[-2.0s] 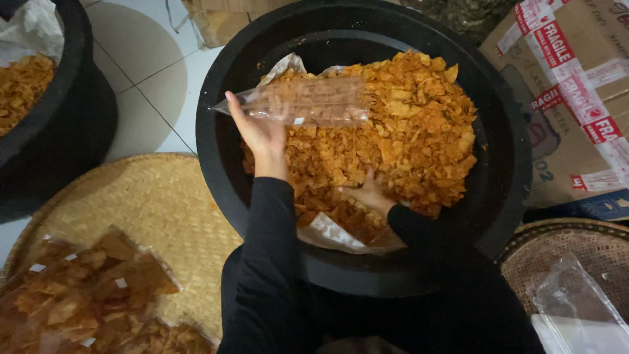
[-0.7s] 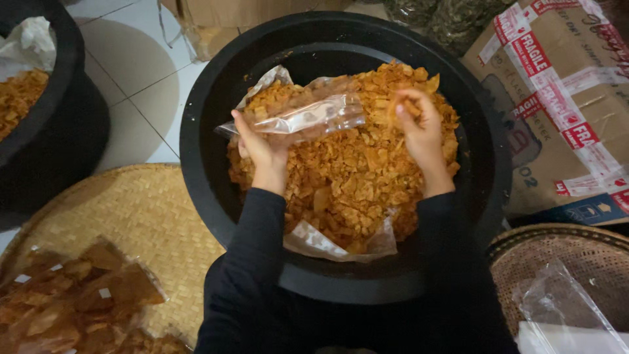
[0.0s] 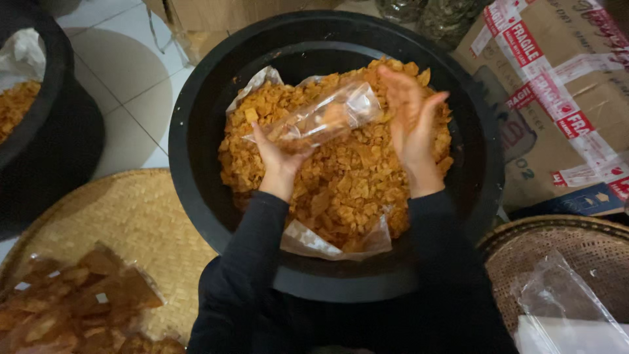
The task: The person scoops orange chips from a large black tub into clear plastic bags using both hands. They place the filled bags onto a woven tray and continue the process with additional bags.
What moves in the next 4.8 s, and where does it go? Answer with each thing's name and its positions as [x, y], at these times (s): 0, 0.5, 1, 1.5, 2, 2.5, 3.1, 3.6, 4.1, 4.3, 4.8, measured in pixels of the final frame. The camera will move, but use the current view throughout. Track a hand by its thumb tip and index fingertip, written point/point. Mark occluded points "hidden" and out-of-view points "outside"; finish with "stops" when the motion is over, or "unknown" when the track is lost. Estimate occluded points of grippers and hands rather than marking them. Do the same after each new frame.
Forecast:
clear plastic bag: [316, 118] [303, 110] [308, 110] [312, 116] [318, 122] [317, 121] [312, 112] [314, 111] [311, 111] [320, 119] [304, 103]
handful of orange chips: [335, 115] [276, 127] [278, 128] hidden hidden hidden hidden hidden hidden hidden hidden
handful of orange chips: hidden hidden hidden [414, 88] [368, 96] [354, 101] hidden hidden hidden hidden hidden
handful of orange chips: hidden hidden hidden hidden hidden hidden hidden hidden [407, 81] [371, 99] [304, 114]
left hand: [250, 125]/[274, 127] [238, 122]/[273, 106] [239, 121]/[269, 116] [248, 127]/[269, 119] [257, 129]/[284, 124] [251, 130]/[277, 122] [244, 129]/[273, 115] [248, 128]/[277, 113] [247, 126]/[264, 123] [256, 126]/[277, 117] [234, 131]/[264, 107]
right hand: [441, 95]/[391, 85] [335, 223]/[316, 205] [331, 219]/[325, 213] [400, 90]/[423, 78] [379, 103]/[377, 93] [401, 98]/[369, 114] [366, 191]/[369, 181] [355, 200]/[355, 194] [393, 100]/[400, 98] [384, 103]/[379, 101] [352, 132]/[356, 113]

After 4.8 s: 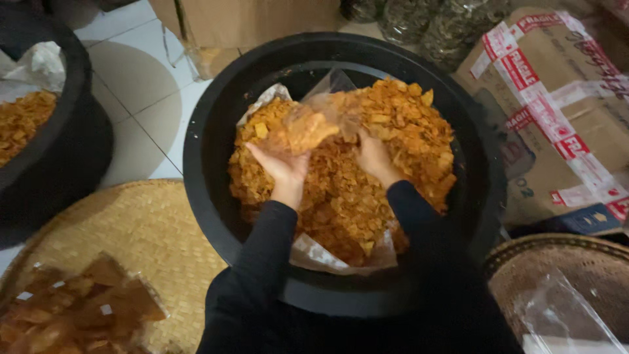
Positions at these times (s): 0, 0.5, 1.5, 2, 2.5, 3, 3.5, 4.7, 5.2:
clear plastic bag: [313, 120] [310, 119] [314, 145] [314, 145] [314, 135] [313, 140] [254, 115] [290, 120] [299, 121]
left hand: [245, 144]/[274, 122] [244, 147]/[269, 122] [282, 128]/[306, 120] [277, 130]/[296, 113] [280, 129]/[303, 118] [294, 133]/[306, 124] [214, 128]/[221, 112] [253, 127]/[266, 113] [253, 131]/[269, 114]
right hand: [356, 147]/[361, 130] [369, 107]/[371, 106] [322, 176]/[311, 163] [331, 161]/[323, 142] [329, 171]/[323, 148] [336, 155]/[327, 139] [309, 215]/[305, 211] [373, 249]/[344, 234] [341, 219]/[334, 201]

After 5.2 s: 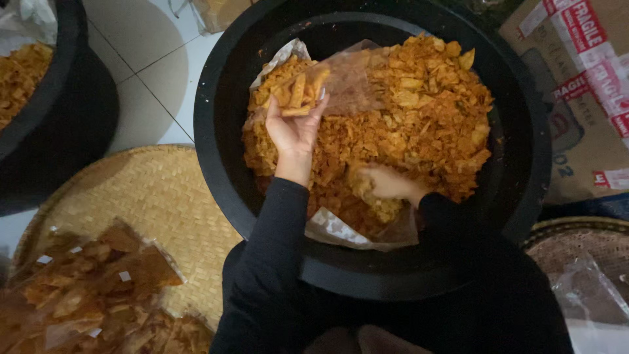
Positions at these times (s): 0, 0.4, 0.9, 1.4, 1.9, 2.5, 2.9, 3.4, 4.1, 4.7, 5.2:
clear plastic bag: [322, 85] [342, 89] [347, 92] [339, 83] [343, 84] [342, 85] [338, 89] [353, 113] [344, 113] [331, 97] [337, 96]
handful of orange chips: hidden [450, 94] [369, 89] [347, 91] hidden hidden hidden hidden hidden hidden hidden
handful of orange chips: hidden hidden hidden hidden hidden hidden [409, 90] [394, 106] [363, 114] hidden hidden
left hand: [271, 95]/[289, 76] [284, 105]/[307, 85] [295, 116]/[319, 95] [283, 117]/[304, 96] [287, 115]/[306, 95] [286, 116]/[305, 97] [285, 117]/[306, 100] [305, 115]/[325, 100] [309, 108]/[336, 93] [279, 109]/[305, 89] [286, 106]/[314, 87]
right hand: [362, 193]/[354, 174] [436, 96]/[452, 76] [404, 57]/[412, 28] [388, 202]/[382, 171] [375, 176]/[375, 144] [382, 175]/[374, 163] [401, 108]/[409, 93] [410, 120]/[397, 101] [381, 127]/[377, 124] [381, 166]/[385, 128] [368, 204]/[381, 183]

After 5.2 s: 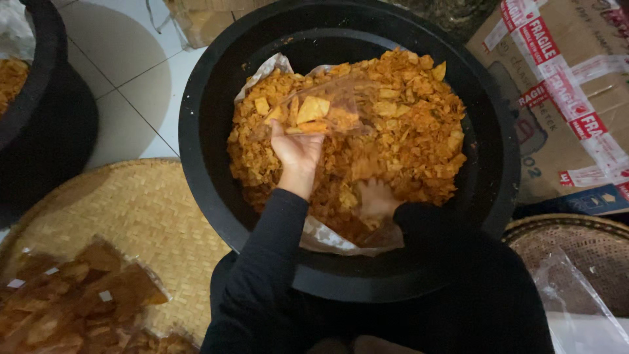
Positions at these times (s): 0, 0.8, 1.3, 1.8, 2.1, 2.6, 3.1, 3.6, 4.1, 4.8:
clear plastic bag: [320, 106] [318, 106] [323, 105] [333, 115] [334, 115] [324, 116] [325, 111] [311, 102] [306, 102] [329, 114]
handful of orange chips: hidden [365, 196] [413, 86] [372, 111] [371, 105] hidden hidden hidden hidden hidden
left hand: [272, 116]/[298, 98] [269, 119]/[294, 103] [272, 124]/[295, 103] [277, 129]/[302, 108] [282, 128]/[307, 110] [272, 123]/[298, 102] [288, 112]/[309, 100] [275, 106]/[298, 95] [274, 105]/[296, 93] [293, 104]/[316, 101]
right hand: [355, 211]/[366, 189] [362, 209]/[360, 195] [406, 98]/[426, 81] [377, 128]/[380, 104] [386, 114]/[386, 93] [382, 123]/[385, 119] [374, 131]/[363, 116] [375, 163]/[371, 149] [380, 119]/[382, 116] [391, 114]/[377, 102]

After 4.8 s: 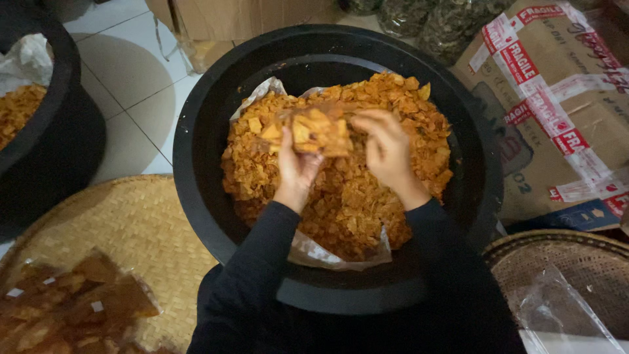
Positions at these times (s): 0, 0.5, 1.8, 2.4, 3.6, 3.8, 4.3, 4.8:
clear plastic bag: [316, 132] [290, 119] [292, 119] [321, 131] [310, 131] [308, 130] [304, 133] [128, 134]
left hand: [282, 123]/[304, 120] [259, 125]/[281, 114] [262, 124]/[284, 114] [287, 131]/[309, 120] [278, 134]/[304, 116] [279, 136]/[305, 118] [293, 125]/[312, 113] [95, 160]/[122, 130]
right hand: [371, 131]/[356, 120] [359, 190]/[345, 175] [339, 213]/[336, 208] [352, 131]/[359, 120] [350, 143]/[347, 130] [352, 139]/[347, 126] [352, 145]/[333, 127] [379, 132]/[376, 118]

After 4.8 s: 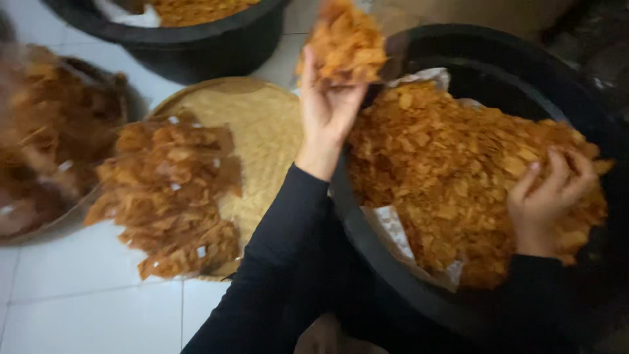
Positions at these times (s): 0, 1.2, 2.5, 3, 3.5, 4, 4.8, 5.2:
clear plastic bag: [346, 47] [192, 241] [236, 213] stops
clear plastic bag: hidden hidden outside [531, 294] [446, 120] [480, 154] [483, 203] [460, 198]
left hand: [306, 55]/[335, 43] [200, 233]/[238, 218] outside [509, 223]/[501, 242] [484, 113]/[470, 113] [480, 166]/[511, 131] [498, 152]/[482, 129] [477, 136]/[478, 114]

